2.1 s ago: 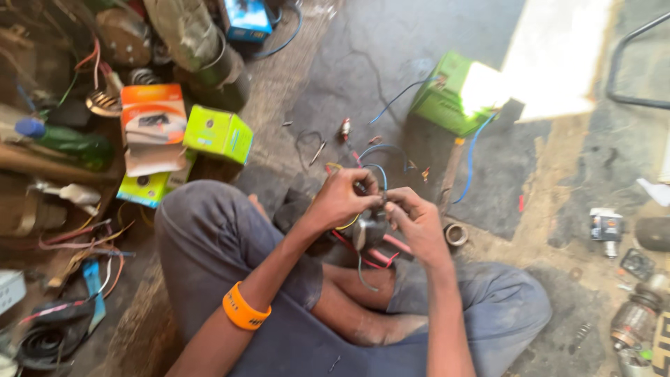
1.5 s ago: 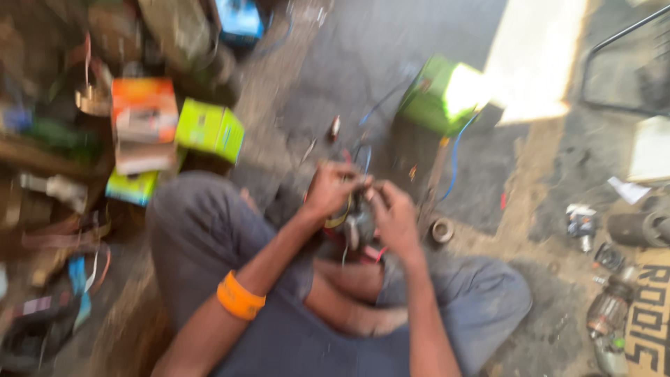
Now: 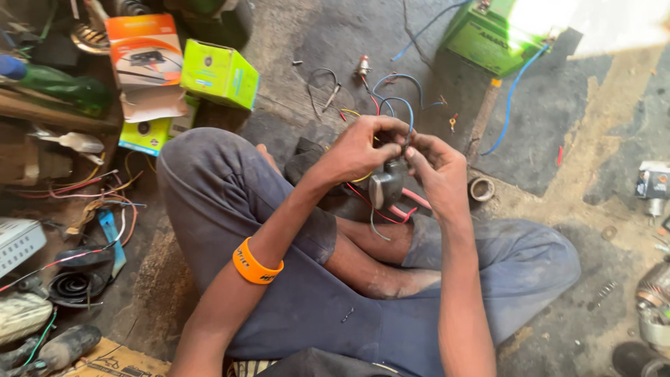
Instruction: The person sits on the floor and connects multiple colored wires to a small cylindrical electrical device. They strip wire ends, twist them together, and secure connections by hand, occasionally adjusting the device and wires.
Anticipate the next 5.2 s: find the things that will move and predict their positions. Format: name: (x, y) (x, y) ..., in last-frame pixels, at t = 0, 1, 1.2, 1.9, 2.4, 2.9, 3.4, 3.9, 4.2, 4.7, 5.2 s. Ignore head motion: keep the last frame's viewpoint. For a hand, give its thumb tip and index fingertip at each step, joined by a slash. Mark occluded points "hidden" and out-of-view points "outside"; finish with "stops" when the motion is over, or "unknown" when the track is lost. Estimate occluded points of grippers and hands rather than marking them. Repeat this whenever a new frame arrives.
black indicator lamp with ribbed stem and cable: (386, 185) (386, 186) (385, 186) (386, 187) (385, 187) (369, 145) (376, 146) (373, 162) (394, 150) (401, 157) (403, 171)
looped blue wire: (402, 102) (393, 104) (395, 104) (400, 105) (394, 101) (361, 68) (379, 59) (426, 97) (444, 100) (441, 105) (429, 122)
pale grey-green wire: (373, 224) (369, 224) (372, 224) (366, 222) (363, 215) (362, 185) (367, 190) (364, 193) (410, 115) (425, 129) (391, 140)
left hand: (400, 151)/(411, 138) (392, 137)/(402, 127) (392, 135)/(394, 127) (395, 133)/(398, 131) (387, 124)/(385, 126) (367, 85)/(362, 89) (379, 109)/(386, 106) (406, 154)/(414, 125) (408, 158)/(426, 128) (437, 183)/(450, 156) (435, 199)/(439, 181)
right hand: (409, 152)/(407, 140) (402, 147)/(401, 141) (399, 149)/(398, 139) (396, 150)/(401, 150) (398, 152)/(401, 152) (325, 302)/(329, 295) (467, 139)/(460, 157) (450, 137)/(431, 134) (452, 138)/(434, 138) (465, 140)/(455, 142) (453, 152)/(445, 156)

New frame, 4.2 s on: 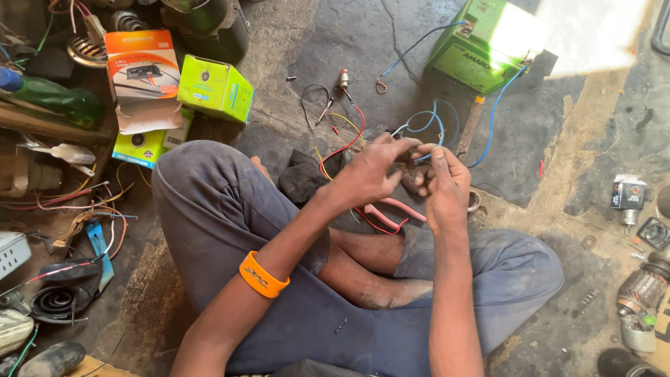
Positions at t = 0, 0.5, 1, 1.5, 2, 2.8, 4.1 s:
black indicator lamp with ribbed stem and cable: (385, 162) (392, 170) (394, 183) (426, 188) (412, 179) (396, 185) (419, 185)
looped blue wire: (431, 115) (429, 120) (418, 136) (459, 124) (458, 121) (431, 133) (391, 144)
pale grey-green wire: (400, 130) (414, 143) (382, 153) (419, 144) (417, 126) hidden (315, 69)
left hand: (399, 171)/(415, 142) (427, 194)/(438, 169) (425, 210)/(428, 193) (417, 196)/(422, 169) (383, 157)/(414, 118) (393, 158)/(411, 125) (249, 55)/(235, 39)
right hand: (440, 151)/(423, 151) (452, 154)/(443, 155) (441, 164)/(433, 168) (493, 152)/(471, 146) (484, 156)/(466, 144) (401, 164)/(401, 151) (482, 162)/(477, 167)

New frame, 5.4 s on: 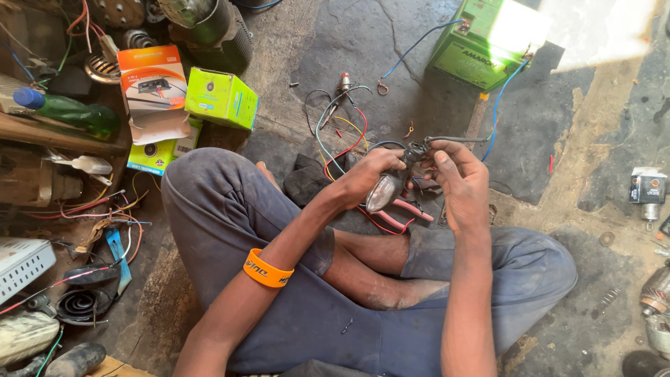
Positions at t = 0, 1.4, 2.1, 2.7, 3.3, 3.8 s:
black indicator lamp with ribbed stem and cable: (387, 186) (351, 194) (357, 193) (381, 170) (380, 172) (372, 182)
left hand: (402, 164)/(422, 170) (400, 177)/(412, 174) (390, 188)/(406, 163) (392, 184)/(394, 151) (386, 172)/(397, 157) (374, 204)/(383, 192)
right hand: (440, 157)/(433, 148) (417, 169)/(410, 181) (402, 169)/(401, 174) (414, 156)/(412, 182) (420, 169)/(433, 192) (423, 206)/(441, 228)

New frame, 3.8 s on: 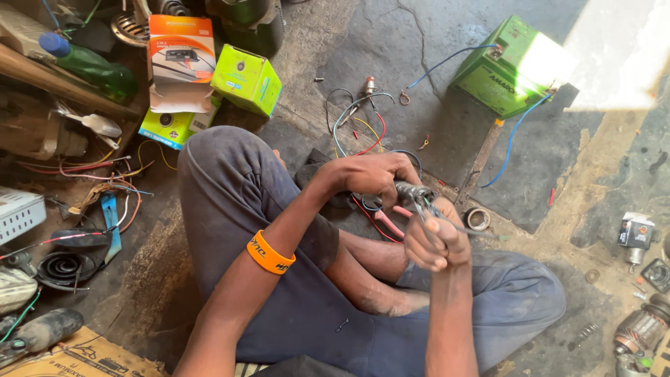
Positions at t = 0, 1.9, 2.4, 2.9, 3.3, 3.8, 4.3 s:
black indicator lamp with ribbed stem and cable: (385, 188) hidden (384, 158) (377, 163) (385, 164) (386, 162) (371, 178)

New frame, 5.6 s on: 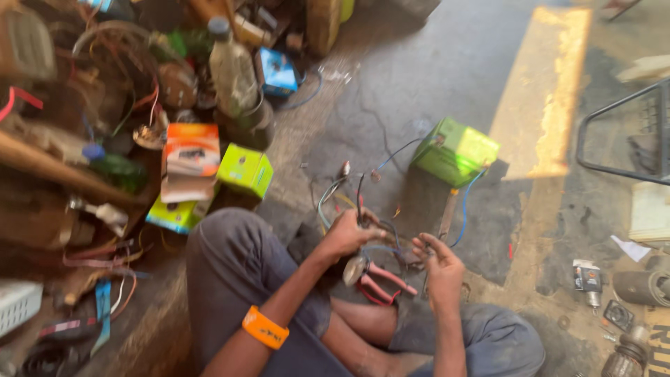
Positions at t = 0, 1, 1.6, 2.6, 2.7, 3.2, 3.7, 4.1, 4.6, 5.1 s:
black indicator lamp with ribbed stem and cable: (356, 264) (354, 260) (357, 264) (381, 254) (385, 253) (390, 250) (404, 256) (396, 253) (398, 251) (409, 255)
left hand: (383, 235)/(376, 225) (381, 233)/(371, 221) (387, 235)/(377, 218) (378, 237)/(391, 213) (377, 234)/(393, 213) (380, 223)/(385, 211) (384, 226)/(391, 218) (380, 225)/(379, 219) (372, 227)/(363, 223) (365, 206)/(368, 205)
right hand: (424, 252)/(423, 236) (413, 249)/(412, 242) (463, 135)/(498, 110) (384, 254)/(383, 235) (390, 253)/(387, 235) (396, 252)/(394, 233) (417, 247)/(399, 231) (400, 252)/(400, 233) (387, 255)/(394, 236) (418, 247)/(413, 231)

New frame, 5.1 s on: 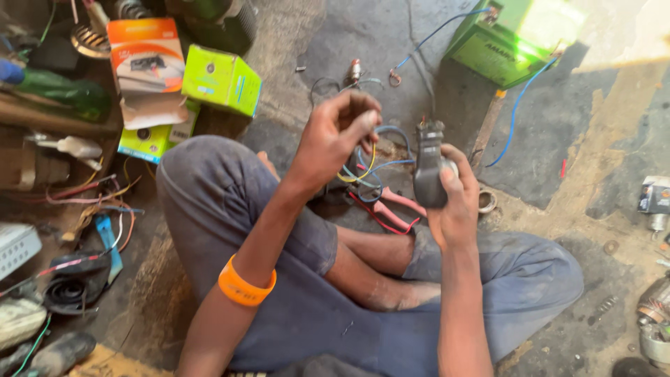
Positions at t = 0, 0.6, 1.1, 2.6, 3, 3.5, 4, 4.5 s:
black indicator lamp with ribbed stem and cable: (431, 176) (442, 211) (423, 206) (434, 211) (432, 209) (437, 207) (430, 209) (434, 213)
left hand: (375, 117)/(379, 115) (416, 185)/(409, 162) (411, 175)/(394, 152) (389, 191)/(396, 173) (395, 197)/(389, 177) (392, 181)/(396, 170) (387, 202)/(391, 187) (390, 188)/(392, 178)
right hand: (444, 167)/(439, 146) (470, 195)/(430, 178) (472, 183)/(408, 185) (487, 200)/(418, 166) (470, 196)/(411, 168) (450, 200)/(418, 174) (442, 203)/(413, 181) (449, 203)/(411, 183)

